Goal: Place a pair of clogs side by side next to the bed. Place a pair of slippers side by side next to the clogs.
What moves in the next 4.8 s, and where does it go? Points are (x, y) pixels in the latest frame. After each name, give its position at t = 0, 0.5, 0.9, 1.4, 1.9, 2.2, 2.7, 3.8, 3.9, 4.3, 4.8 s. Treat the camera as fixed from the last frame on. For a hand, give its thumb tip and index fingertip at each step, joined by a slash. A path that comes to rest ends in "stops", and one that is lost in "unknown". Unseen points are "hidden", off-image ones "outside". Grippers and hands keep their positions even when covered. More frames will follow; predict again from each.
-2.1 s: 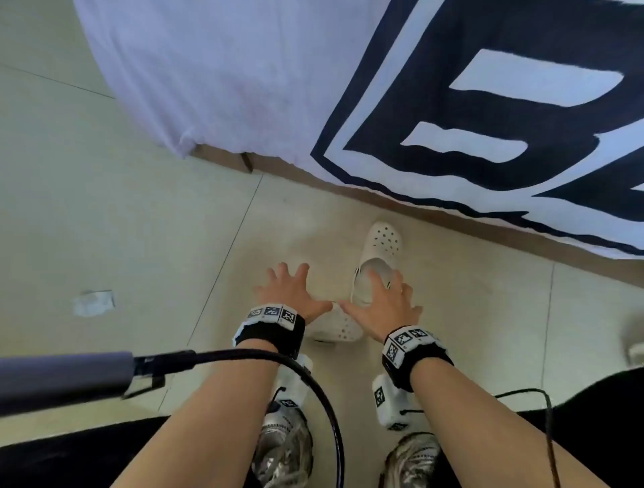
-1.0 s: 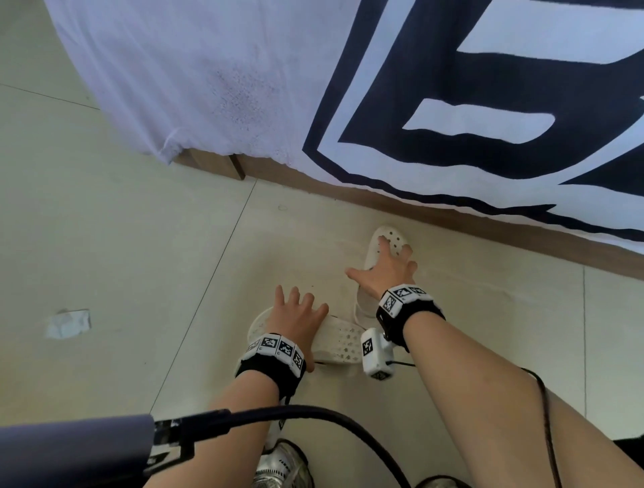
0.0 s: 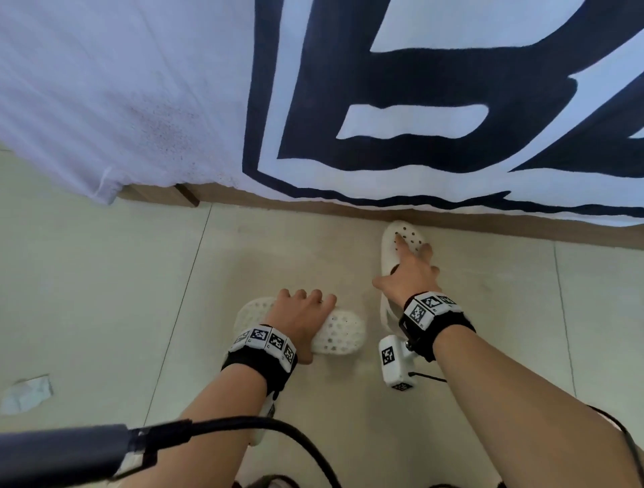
white perforated clog: (300, 327) (476, 248) (480, 262) (447, 269) (419, 269) (418, 268) (425, 268) (466, 265) stops
white perforated clog: (404, 274) (511, 285) (528, 284) (496, 273) (477, 272) (467, 272) (474, 276) (574, 278) stops
left hand: (315, 351)/(329, 300) (468, 302)/(456, 231) (458, 291)/(478, 288) (434, 303)/(429, 316) (398, 296)/(417, 301) (385, 318)/(422, 294) (443, 352)/(440, 305) outside outside outside outside
right hand: (383, 284)/(403, 241) (469, 298)/(494, 254) (487, 297)/(512, 254) (465, 284)/(485, 240) (445, 283)/(466, 243) (442, 271)/(455, 240) (459, 265)/(471, 242) outside outside outside outside

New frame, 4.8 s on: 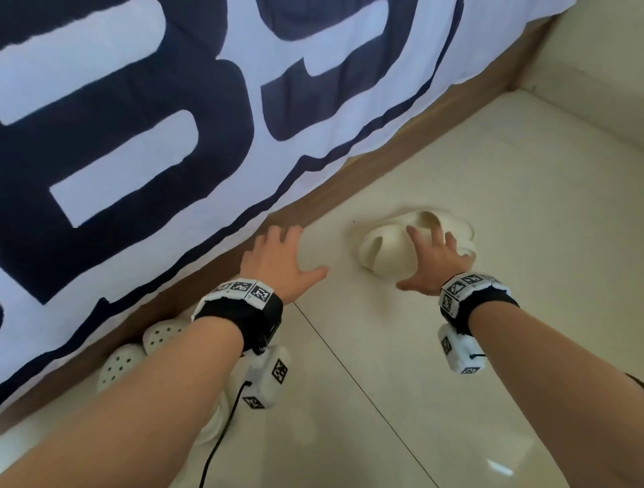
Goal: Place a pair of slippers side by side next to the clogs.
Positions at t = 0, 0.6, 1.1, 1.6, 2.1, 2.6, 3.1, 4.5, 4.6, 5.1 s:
cream slide slipper: (408, 256) (410, 255) (325, 283) (302, 293) (304, 293) (304, 293) (300, 293) (239, 341) stops
cream slide slipper: (423, 224) (423, 224) (423, 224) (423, 224) (423, 224) (416, 243) (397, 245) (286, 294) (286, 294) (290, 299)
left hand: (325, 269)/(298, 232) (325, 298)/(305, 258) (328, 317)/(311, 255) (299, 337)/(296, 285) (295, 341)/(296, 285) (293, 344)/(295, 287) (330, 319)/(312, 250) (254, 373)/(210, 330) (222, 366)/(172, 338) (169, 385)/(110, 388)
right hand: (398, 289)/(408, 231) (395, 288)/(401, 227) (306, 290)/(333, 247) (290, 295)/(309, 260) (380, 264)/(380, 207) (428, 271)/(409, 229) (413, 270)/(381, 229) (255, 329)/(224, 342) (266, 307)/(224, 299) (266, 292)/(291, 258)

